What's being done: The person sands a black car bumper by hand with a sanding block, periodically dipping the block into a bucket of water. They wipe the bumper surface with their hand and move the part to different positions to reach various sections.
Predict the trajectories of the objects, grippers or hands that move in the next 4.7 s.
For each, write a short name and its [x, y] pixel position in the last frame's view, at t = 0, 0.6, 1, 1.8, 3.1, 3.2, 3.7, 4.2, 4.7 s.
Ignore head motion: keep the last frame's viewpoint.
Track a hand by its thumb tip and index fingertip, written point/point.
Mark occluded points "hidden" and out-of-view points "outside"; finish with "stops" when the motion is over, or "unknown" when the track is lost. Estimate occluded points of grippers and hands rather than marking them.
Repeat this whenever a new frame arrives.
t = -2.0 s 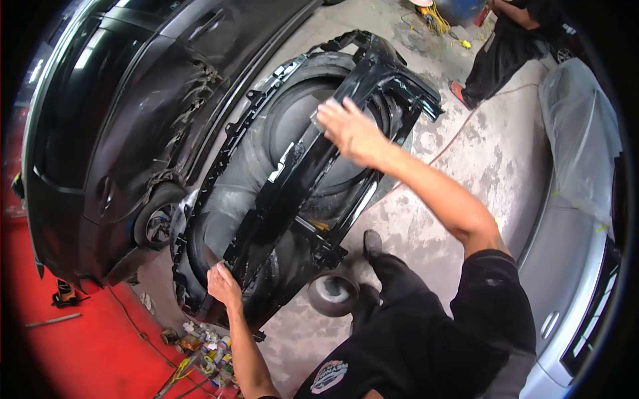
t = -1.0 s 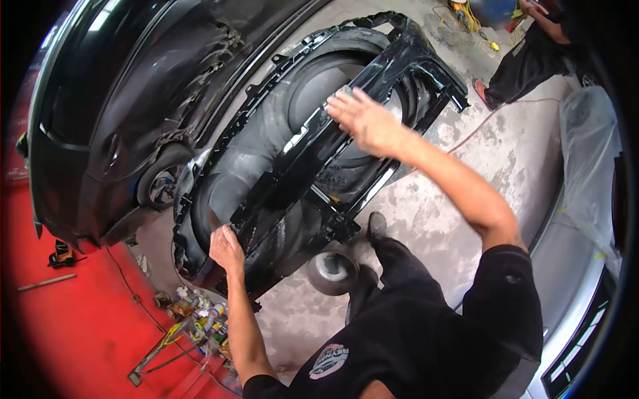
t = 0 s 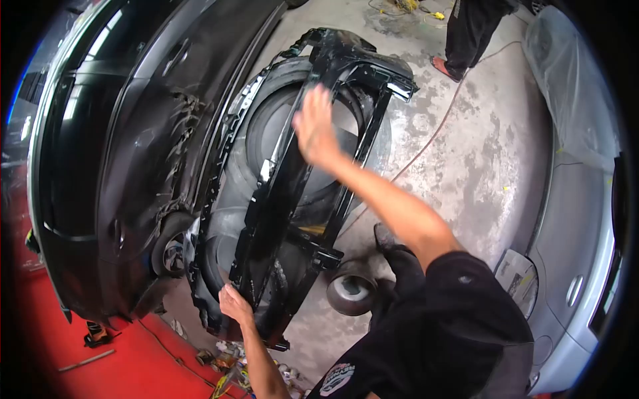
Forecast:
grey sanding block: [313, 95] [329, 72] [317, 105] [274, 207] [253, 260] [269, 220] [278, 215] [267, 227] [261, 243]
black car bumper: [286, 180] [281, 184] [277, 188] [279, 198] [284, 178] [279, 189] [276, 195] [276, 195] [282, 180]
right hand: [296, 113]/[313, 89] [307, 86]/[327, 68] [291, 119]/[315, 99] [251, 221]/[269, 197] [245, 282]/[246, 259] [254, 243]/[259, 218] [260, 226]/[279, 202] [247, 242]/[260, 219] [248, 263]/[255, 240]

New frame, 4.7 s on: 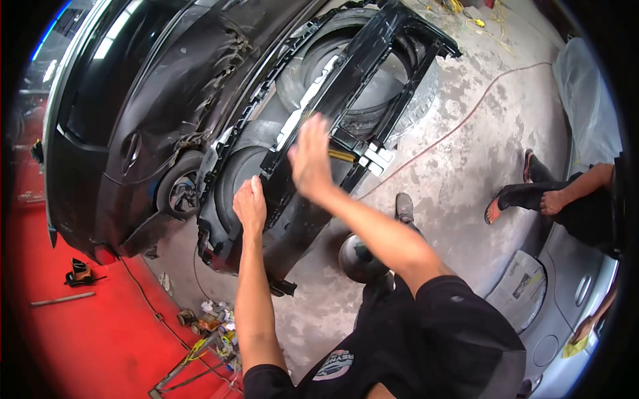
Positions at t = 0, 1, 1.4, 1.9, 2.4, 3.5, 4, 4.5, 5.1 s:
grey sanding block: [313, 124] [315, 114] [391, 117] [434, 127] [436, 208] [480, 262] [498, 258] [499, 279] [523, 195]
black car bumper: [318, 125] [312, 140] [324, 130] [324, 130] [324, 130] [277, 117] [285, 110] [293, 106] [327, 106]
left hand: [255, 174]/[256, 186] [257, 180]/[256, 173] [331, 137]/[331, 110] [309, 157]/[304, 133] [257, 252]/[231, 240] [262, 218]/[236, 200] [261, 219]/[235, 204] [260, 218]/[232, 201] [376, 53]/[354, 31]
right hand: [292, 146]/[308, 119] [300, 137]/[306, 109] [408, 111]/[398, 99] [448, 117]/[434, 116] [446, 196]/[435, 195] [485, 257]/[482, 257] [503, 253]/[500, 254] [505, 271]/[500, 270] [525, 194]/[526, 186]

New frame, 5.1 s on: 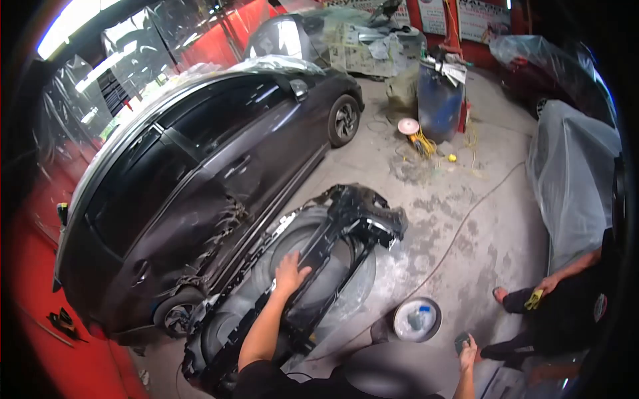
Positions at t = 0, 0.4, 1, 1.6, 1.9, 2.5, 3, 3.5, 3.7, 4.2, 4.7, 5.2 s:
grey sanding block: [462, 344] [463, 350] [462, 316] [392, 241] [408, 209] [441, 225] [414, 275] [410, 283] [420, 259] [394, 210] [383, 205] [385, 204]
black car bumper: [295, 279] [295, 279] [295, 279] [295, 279] [295, 279] [295, 279] [319, 264] [324, 259] [339, 253] [367, 209] [359, 221] [361, 216]
left hand: [309, 268]/[295, 249] [315, 261]/[297, 245] [316, 260]/[298, 244] [372, 248]/[368, 239] [402, 216]/[401, 213] [390, 204]/[387, 198] [297, 244]/[286, 249] [304, 245]/[289, 244] [301, 241]/[289, 245] [379, 224]/[367, 218] [356, 229]/[352, 240] [358, 226]/[358, 238]
right hand: [464, 343]/[468, 334] [465, 340]/[466, 334] [463, 313]/[464, 307] [398, 240]/[395, 233] [416, 213]/[418, 198] [444, 218]/[438, 215] [417, 276]/[415, 272] [409, 279]/[409, 280] [420, 256]/[420, 256] [391, 216]/[391, 209] [385, 209]/[383, 204] [385, 205]/[384, 205]

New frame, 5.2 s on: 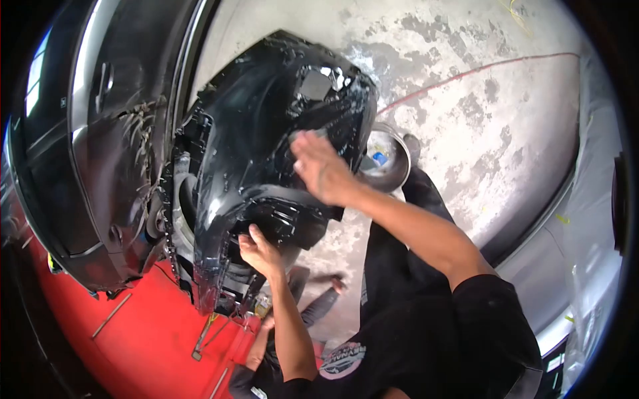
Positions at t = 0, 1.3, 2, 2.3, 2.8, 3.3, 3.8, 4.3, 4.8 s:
grey sanding block: [308, 140] [336, 127] [318, 154] [325, 158] [361, 117] [355, 145] [369, 104] [366, 101] [360, 120]
black car bumper: [260, 175] [268, 164] [268, 166] [268, 165] [272, 164] [273, 155] [279, 144] [279, 142] [275, 140]
left hand: [251, 221]/[257, 239] [253, 221]/[257, 243] [253, 221]/[256, 243] [253, 222]/[256, 242] [254, 219]/[257, 240] [253, 222]/[253, 243] [257, 219]/[258, 229] [255, 221]/[256, 227] [251, 223]/[251, 226]
right hand: [307, 149]/[308, 139] [345, 131]/[339, 113] [324, 178]/[316, 155] [326, 176]/[323, 152] [347, 139]/[352, 117] [343, 155]/[352, 130] [358, 120]/[364, 105] [359, 113]/[362, 100] [357, 129]/[362, 110]

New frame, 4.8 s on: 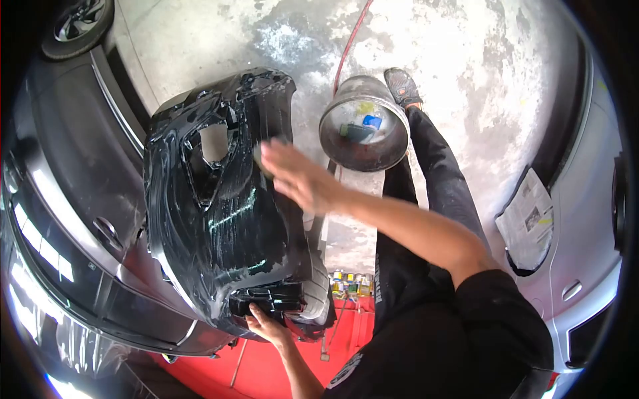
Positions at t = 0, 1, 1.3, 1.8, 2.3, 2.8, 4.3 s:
grey sanding block: [266, 156] [278, 198] [268, 158] [249, 129] [237, 109] [258, 162] [223, 169]
black car bumper: [228, 214] [224, 216] [225, 216] [226, 224] [228, 219] [226, 216] [223, 255]
left hand: [250, 303]/[256, 300] [250, 304]/[258, 302] [249, 303]/[255, 297] [249, 303]/[261, 308] [248, 302]/[262, 311] [247, 305]/[261, 310] [246, 305]/[261, 317]
right hand: [270, 170]/[261, 140] [284, 215]/[270, 184] [276, 159]/[269, 133] [254, 139]/[245, 120] [252, 136]/[236, 118] [280, 169]/[248, 161] [229, 199]/[223, 187]

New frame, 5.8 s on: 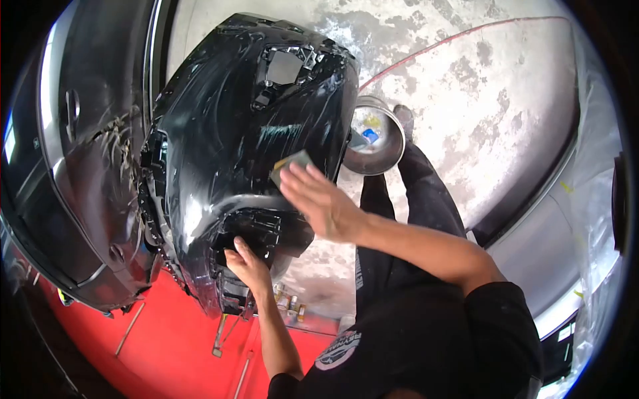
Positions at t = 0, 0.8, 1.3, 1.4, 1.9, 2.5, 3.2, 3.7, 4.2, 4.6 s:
grey sanding block: [291, 169] [291, 115] [306, 136] [298, 171] [342, 105] [234, 158] [190, 194] [183, 170] [172, 216] [175, 258]
black car bumper: [245, 165] [239, 174] [243, 166] [244, 169] [248, 167] [231, 185] [207, 205] [201, 214] [200, 238] [205, 272]
left hand: [236, 234]/[245, 253] [237, 234]/[243, 254] [237, 235]/[243, 254] [237, 235]/[243, 255] [237, 235]/[244, 254] [236, 234]/[244, 251] [235, 237]/[245, 248] [237, 236]/[245, 247] [237, 238]/[242, 238] [252, 276]/[246, 271]
right hand: [307, 185]/[288, 167] [293, 146]/[282, 131] [312, 163]/[301, 140] [312, 190]/[297, 167] [334, 135]/[333, 109] [244, 182]/[231, 162] [206, 192]/[187, 169] [212, 196]/[182, 183] [199, 239]/[173, 228] [206, 272]/[181, 270]

